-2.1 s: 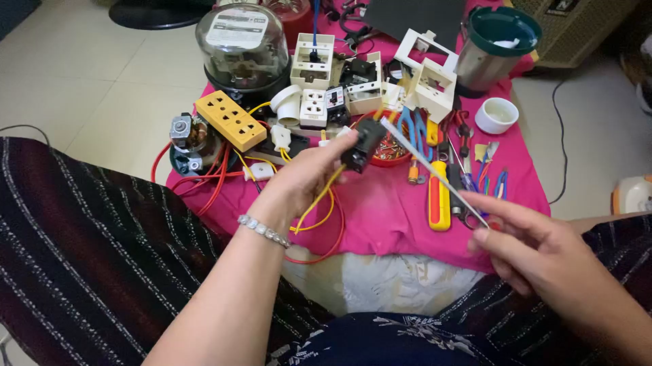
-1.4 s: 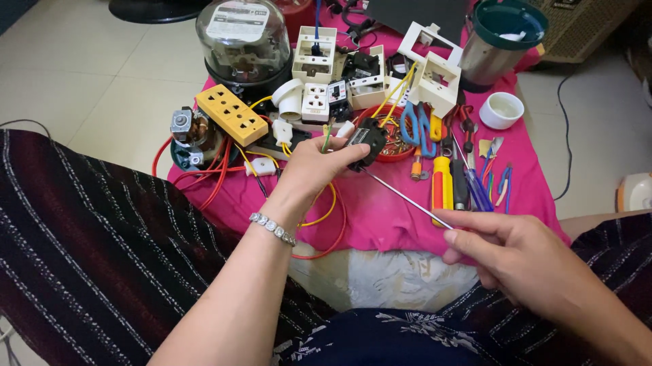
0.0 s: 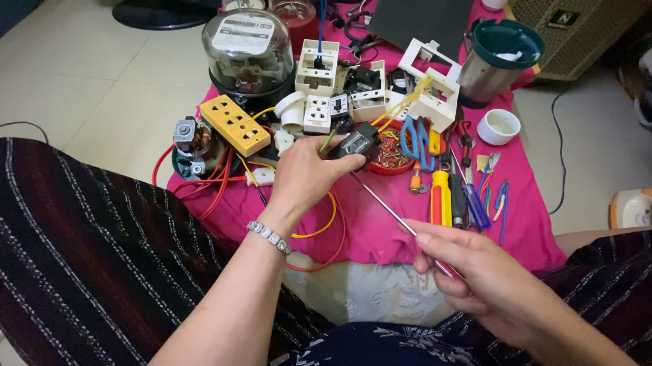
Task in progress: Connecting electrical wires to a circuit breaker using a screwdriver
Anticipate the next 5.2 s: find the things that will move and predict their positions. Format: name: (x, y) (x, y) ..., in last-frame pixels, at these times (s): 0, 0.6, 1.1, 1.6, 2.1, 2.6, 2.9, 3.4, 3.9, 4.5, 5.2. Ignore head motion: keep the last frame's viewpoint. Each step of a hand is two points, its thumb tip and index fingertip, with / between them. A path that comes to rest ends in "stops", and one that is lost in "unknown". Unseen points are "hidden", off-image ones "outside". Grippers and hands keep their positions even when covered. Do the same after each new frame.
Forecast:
black circuit breaker with yellow wires: (358, 144) (362, 134) (363, 134) (355, 132) (346, 129) (347, 125) (349, 125) (350, 127) (353, 128) (356, 133) (367, 144)
long screwdriver with red handle: (413, 232) (434, 236) (425, 230) (421, 221) (420, 213) (419, 203) (422, 204) (425, 198) (418, 206) (412, 200) (466, 170)
left hand: (357, 163)/(343, 145) (362, 155)/(340, 136) (365, 154)/(339, 139) (356, 151)/(340, 141) (351, 146)/(334, 136) (351, 145)/(333, 134) (352, 144)/(334, 131) (354, 144)/(336, 131) (356, 147)/(339, 136) (359, 151)/(341, 138) (359, 147)/(357, 152)
right hand: (425, 239)/(401, 233) (445, 236)/(427, 248) (435, 239)/(410, 225) (432, 228)/(411, 224) (426, 238)/(424, 218) (429, 228)/(417, 201) (435, 233)/(423, 204) (441, 231)/(430, 201) (423, 235)/(424, 212) (426, 207)/(424, 222) (423, 175)/(417, 174)

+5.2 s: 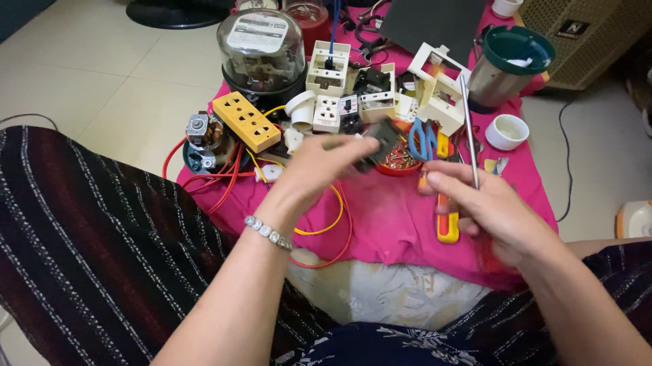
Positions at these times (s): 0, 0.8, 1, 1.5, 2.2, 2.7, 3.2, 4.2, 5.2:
black circuit breaker with yellow wires: (378, 144) (471, 153) (468, 153) (458, 156) (442, 162) (427, 155) (416, 153) (365, 138) (402, 155)
long screwdriver with red handle: (475, 173) (514, 189) (508, 192) (496, 194) (488, 189) (471, 185) (461, 184) (447, 184) (426, 142)
short green-yellow wire: (347, 141) (352, 146) (401, 161) (405, 163) (399, 172) (359, 149) (347, 143) (306, 139) (339, 140)
left hand: (370, 147)/(367, 152) (343, 155)/(356, 149) (386, 169)/(390, 165) (389, 165)/(391, 165) (389, 169)/(385, 170) (384, 150)/(392, 164) (382, 143)/(389, 148) (332, 140)/(344, 140) (371, 151)/(380, 145)
right hand: (432, 176)/(425, 175) (498, 156)/(485, 160) (497, 155)/(480, 161) (489, 158)/(465, 158) (469, 166)/(456, 164) (455, 163)/(438, 160) (441, 156)/(427, 159) (429, 205)/(422, 192) (408, 179)/(407, 142)

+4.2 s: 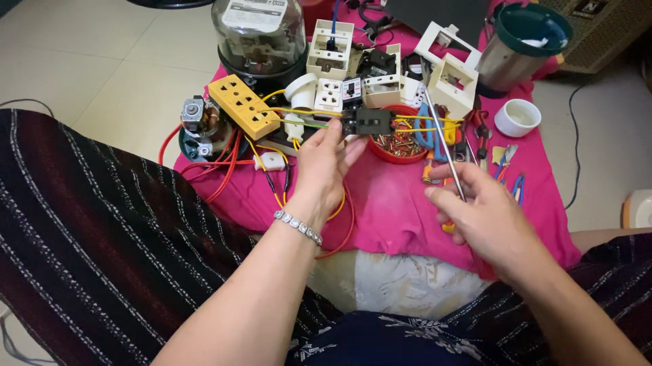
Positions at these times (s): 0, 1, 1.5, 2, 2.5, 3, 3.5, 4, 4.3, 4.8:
black circuit breaker with yellow wires: (368, 122) (407, 140) (377, 130) (379, 135) (375, 132) (379, 133) (385, 135) (389, 140) stops
long screwdriver with red handle: (453, 171) (432, 125) (435, 180) (438, 202) (432, 199) (441, 202) (438, 202) (432, 205) (435, 222) (427, 207)
short green-yellow wire: (306, 123) (340, 124) (311, 121) (316, 114) (313, 136) (317, 136) (321, 138) (326, 137) stops
left hand: (333, 124)/(346, 124) (374, 135)/(383, 129) (344, 128)/(355, 131) (344, 125)/(355, 127) (345, 136)/(348, 129) (343, 136)/(356, 134) (351, 134)/(362, 134) (354, 138)/(368, 134) (357, 137)/(370, 142) (361, 140)/(365, 129)
right hand: (434, 193)/(427, 179) (413, 165)/(413, 126) (451, 209)/(435, 207) (449, 232)/(438, 215) (433, 218)/(425, 192) (444, 223)/(437, 201) (442, 228)/(435, 202) (442, 224)/(428, 209) (443, 212)/(417, 204) (415, 238)/(416, 202)

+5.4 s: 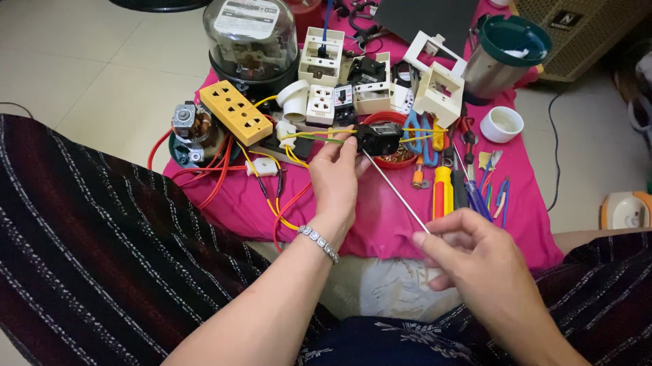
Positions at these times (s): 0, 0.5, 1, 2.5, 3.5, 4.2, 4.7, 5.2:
black circuit breaker with yellow wires: (378, 138) (372, 137) (374, 135) (371, 127) (363, 125) (367, 117) (359, 120) (322, 96)
long screwdriver with red handle: (418, 221) (415, 221) (417, 219) (406, 217) (398, 217) (399, 210) (396, 214) (414, 215)
short green-yellow wire: (319, 138) (312, 141) (309, 142) (305, 132) (296, 135) (296, 127) (288, 133) (259, 134)
left hand: (351, 142)/(355, 131) (346, 143)/(350, 132) (346, 141)/(349, 127) (342, 129)/(349, 112) (334, 129)/(341, 117) (335, 121)/(345, 116) (327, 126)/(334, 120) (289, 113)/(305, 109)
right hand: (419, 240)/(424, 240) (417, 241)/(420, 238) (423, 236)/(422, 236) (420, 232)/(401, 214) (411, 223)/(383, 206) (419, 218)/(387, 200) (416, 219)/(380, 203) (417, 235)/(415, 212)

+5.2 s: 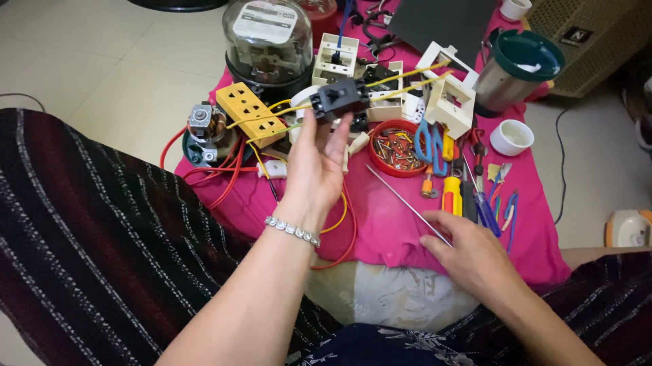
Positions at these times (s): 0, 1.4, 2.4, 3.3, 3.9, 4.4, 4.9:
black circuit breaker with yellow wires: (340, 99) (349, 154) (340, 169) (350, 157) (371, 146) (387, 145) (392, 151)
short green-yellow wire: (277, 132) (297, 114) (302, 99) (309, 86) (308, 89) (311, 100) (311, 118)
left hand: (308, 114)/(323, 111) (319, 112)/(340, 127) (327, 116)/(340, 131) (323, 115)/(333, 115) (342, 117)/(343, 115) (340, 113)/(355, 127) (356, 133)/(373, 130)
right hand: (427, 241)/(426, 218) (405, 174)/(397, 194) (356, 232)/(351, 228) (367, 219)/(362, 213) (404, 196)/(396, 186) (423, 180)/(411, 187) (436, 172)/(426, 163)

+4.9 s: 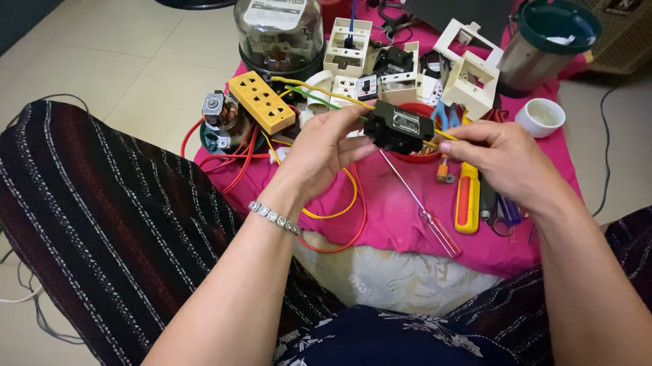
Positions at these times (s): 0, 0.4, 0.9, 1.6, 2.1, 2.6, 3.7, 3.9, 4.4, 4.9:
black circuit breaker with yellow wires: (399, 128) (402, 132) (341, 91) (329, 95) (341, 93) (347, 98) (310, 71) (280, 57) (356, 100) (393, 139)
long screwdriver with red handle: (420, 206) (420, 206) (420, 206) (420, 190) (397, 164) (394, 162) (388, 184) (425, 194) (401, 195) (401, 195)
short green-yellow wire: (314, 98) (316, 102) (266, 101) (259, 113) (269, 112) (275, 111) (250, 93) (206, 106) (278, 68) (333, 90)
left hand: (359, 110)/(378, 107) (365, 114)/(386, 110) (306, 90)/(316, 92) (297, 98)/(299, 94) (309, 102)/(313, 92) (315, 103)/(322, 95) (285, 79)/(288, 67) (239, 76)/(257, 81) (321, 84)/(339, 95) (367, 107)/(369, 130)
right hand: (448, 148)/(439, 140) (450, 152)/(439, 147) (392, 185)/(397, 181) (422, 208)/(429, 205) (417, 204)/(409, 174) (415, 197)/(406, 168) (402, 205)/(386, 178) (436, 217)/(425, 191) (416, 141)/(416, 143) (388, 170)/(404, 132)

